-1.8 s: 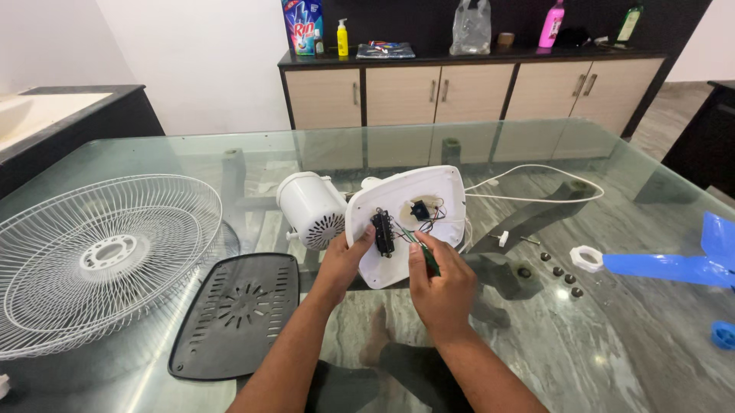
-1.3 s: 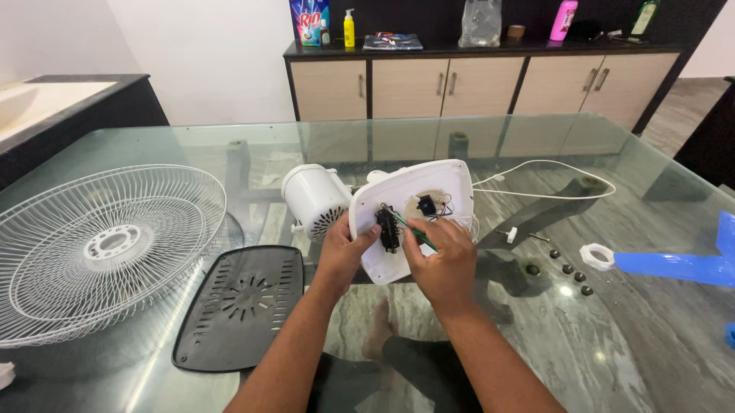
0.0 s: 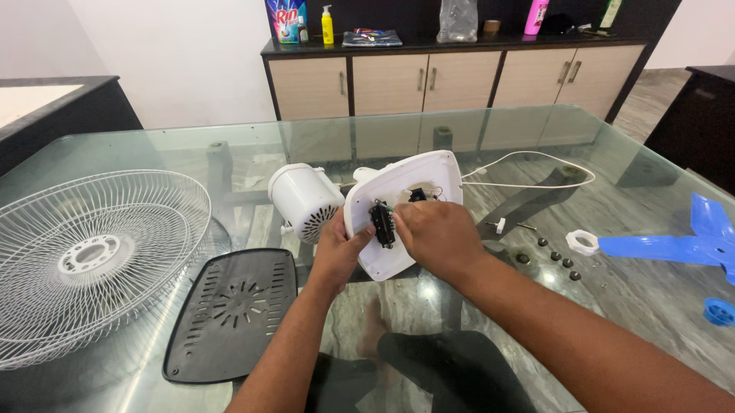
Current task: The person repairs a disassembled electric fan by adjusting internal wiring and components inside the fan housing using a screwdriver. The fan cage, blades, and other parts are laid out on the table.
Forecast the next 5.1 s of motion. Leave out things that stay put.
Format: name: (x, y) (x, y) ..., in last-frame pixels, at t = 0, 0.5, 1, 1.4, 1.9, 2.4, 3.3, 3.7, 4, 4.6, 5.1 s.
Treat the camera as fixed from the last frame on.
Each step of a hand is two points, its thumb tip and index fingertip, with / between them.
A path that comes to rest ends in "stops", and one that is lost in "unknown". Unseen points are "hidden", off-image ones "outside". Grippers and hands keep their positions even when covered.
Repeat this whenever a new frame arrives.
white fan body with base and motor: (387, 211) (384, 207) (371, 199) (361, 191) (383, 203) (387, 206) (381, 208) (377, 207) (387, 203) (375, 201) (376, 206)
green-handled screwdriver: (396, 213) (411, 227) (571, 236) (614, 247) (635, 275) (641, 270) (635, 280) (673, 251) (559, 180) (432, 187) (426, 204)
small black capacitor with wires: (417, 195) (417, 195) (417, 195) (417, 195) (417, 195) (417, 195) (417, 195) (417, 195) (417, 195) (409, 192) (406, 207)
left hand: (373, 230)/(370, 208) (372, 227)/(369, 206) (360, 218)/(303, 182) (350, 212)/(285, 182) (362, 213)/(307, 182) (355, 209)/(311, 184) (344, 206)/(316, 181) (344, 202)/(307, 180) (394, 215)/(385, 193) (405, 252)/(421, 225) (401, 250)/(411, 230)
right hand: (394, 219)/(402, 221) (405, 226)/(404, 217) (559, 233)/(576, 220) (604, 237)/(616, 239) (621, 267)/(637, 276) (634, 272)/(652, 279) (625, 279)/(640, 284) (660, 273)/(656, 264) (550, 200)/(535, 195) (413, 191)/(422, 187) (408, 217)/(412, 206)

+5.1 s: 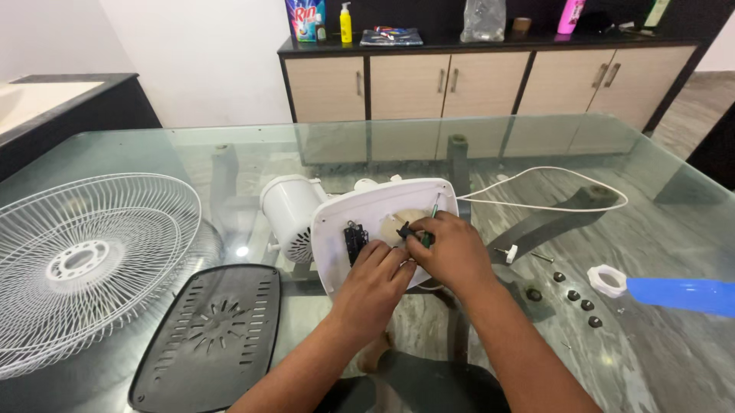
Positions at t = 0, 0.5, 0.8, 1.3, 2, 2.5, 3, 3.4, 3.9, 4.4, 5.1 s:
white fan body with base and motor: (370, 232) (367, 238) (358, 234) (354, 235) (352, 233) (351, 236) (349, 235) (351, 242) (349, 234) stops
green-handled screwdriver: (431, 227) (438, 220) (438, 207) (398, 273) (388, 274) (404, 279) (418, 254) (412, 260) (413, 247) (395, 253) (391, 247)
small black capacitor with wires: (407, 232) (407, 232) (399, 228) (391, 240) (383, 236) (377, 235) (378, 239) (382, 247) (373, 239) (365, 238) (359, 235)
left hand: (397, 284)/(410, 262) (387, 262)/(393, 247) (386, 248)/(378, 214) (378, 248)/(376, 226) (377, 254)/(370, 239) (373, 252)/(370, 243) (374, 251)/(370, 245) (364, 272)/(371, 258) (364, 257)/(369, 250) (371, 264)/(353, 245) (369, 252)/(352, 239)
right hand: (409, 241)/(415, 228) (420, 228)/(422, 225) (412, 222)/(411, 217) (404, 245)/(401, 224) (397, 270)/(397, 261) (397, 283)/(406, 269) (386, 233)/(399, 208) (385, 251)/(390, 222) (378, 238)/(390, 228) (372, 237)/(379, 222) (376, 224)/(377, 222)

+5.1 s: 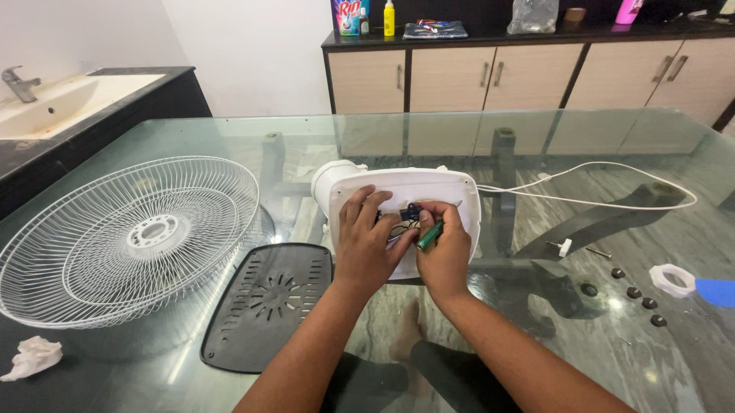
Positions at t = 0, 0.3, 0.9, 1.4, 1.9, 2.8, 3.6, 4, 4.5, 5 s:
green-handled screwdriver: (434, 232) (436, 233) (434, 232) (431, 228) (438, 234) (436, 236) (437, 237) (442, 235) (443, 237) (583, 308)
small black capacitor with wires: (411, 212) (412, 215) (412, 212) (410, 207) (414, 215) (415, 214) (418, 213) (423, 212) (422, 213) (425, 205)
left hand: (414, 235)/(399, 222) (408, 226)/(390, 196) (403, 215)/(393, 173) (398, 217)/(393, 179) (407, 216)/(399, 180) (402, 217)/(396, 170) (408, 219)/(398, 176) (412, 218)/(401, 176) (411, 217)/(396, 179) (416, 213)/(404, 172)
right hand: (422, 209)/(422, 209) (423, 211)/(423, 210) (421, 212)/(423, 213) (421, 210)/(425, 207) (425, 215)/(424, 214) (415, 223)/(424, 208) (419, 223)/(426, 208) (423, 221)/(434, 207) (432, 218)/(438, 208) (568, 277)/(570, 275)

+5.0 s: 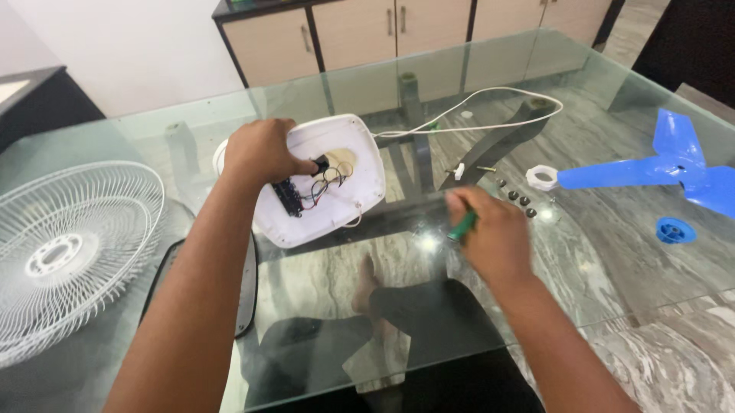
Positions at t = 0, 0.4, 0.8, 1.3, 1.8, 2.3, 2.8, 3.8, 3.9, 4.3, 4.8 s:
green-handled screwdriver: (464, 224) (535, 240) (516, 242) (326, 186) (338, 180) (333, 187) (330, 189) (330, 185) (330, 188) (336, 182) (341, 182)
right hand: (446, 199)/(450, 197) (519, 242)/(507, 230) (496, 239)/(494, 230) (313, 175)/(308, 164) (316, 168)/(316, 158) (314, 171)/(311, 158) (313, 171)/(311, 157) (313, 169)/(310, 158) (313, 169)/(310, 158) (313, 170)/(314, 160) (315, 167)/(317, 161)

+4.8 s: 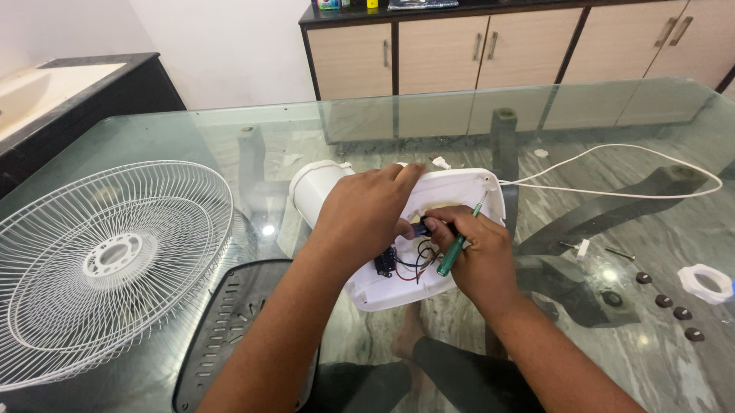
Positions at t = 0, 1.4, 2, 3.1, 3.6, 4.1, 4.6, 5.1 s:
green-handled screwdriver: (457, 247) (458, 233) (466, 235) (463, 235) (460, 234) (458, 231) (461, 231) (483, 240)
left hand: (411, 237)/(416, 167) (409, 225)/(416, 165) (410, 223)/(416, 167) (418, 239)/(414, 183) (416, 240)/(407, 216) (415, 227)/(407, 219) stops
right hand: (428, 223)/(431, 214) (427, 227)/(431, 216) (432, 227)/(431, 217) (429, 224)/(429, 215) (428, 219)/(432, 208) (426, 215)/(430, 207) (428, 217)/(428, 211) (457, 211)/(454, 197)

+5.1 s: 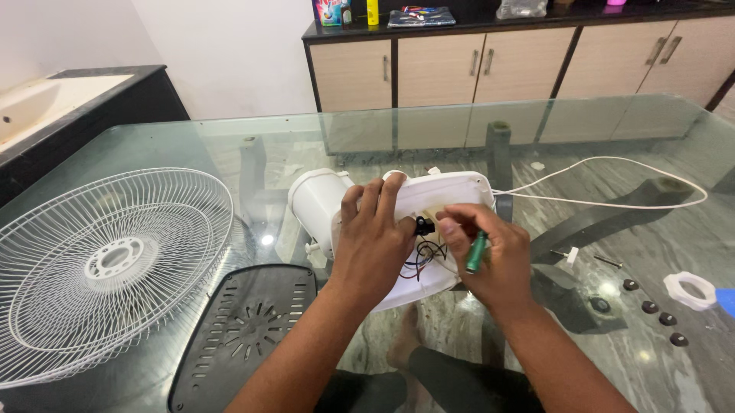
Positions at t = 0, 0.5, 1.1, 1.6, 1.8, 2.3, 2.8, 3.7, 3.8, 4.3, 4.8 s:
green-handled screwdriver: (477, 248) (472, 252) (463, 258) (463, 258) (461, 254) (457, 256) (458, 256) (454, 234) (456, 232) (462, 234) (458, 240)
right hand: (451, 219)/(448, 206) (451, 242)/(459, 234) (442, 245)/(447, 239) (449, 236)/(448, 235) (444, 239)/(443, 234) (435, 239)/(440, 236) (435, 239)/(443, 237) (441, 240)/(450, 216) (442, 240)/(451, 217) (445, 235)/(453, 222) (444, 242)/(452, 226)

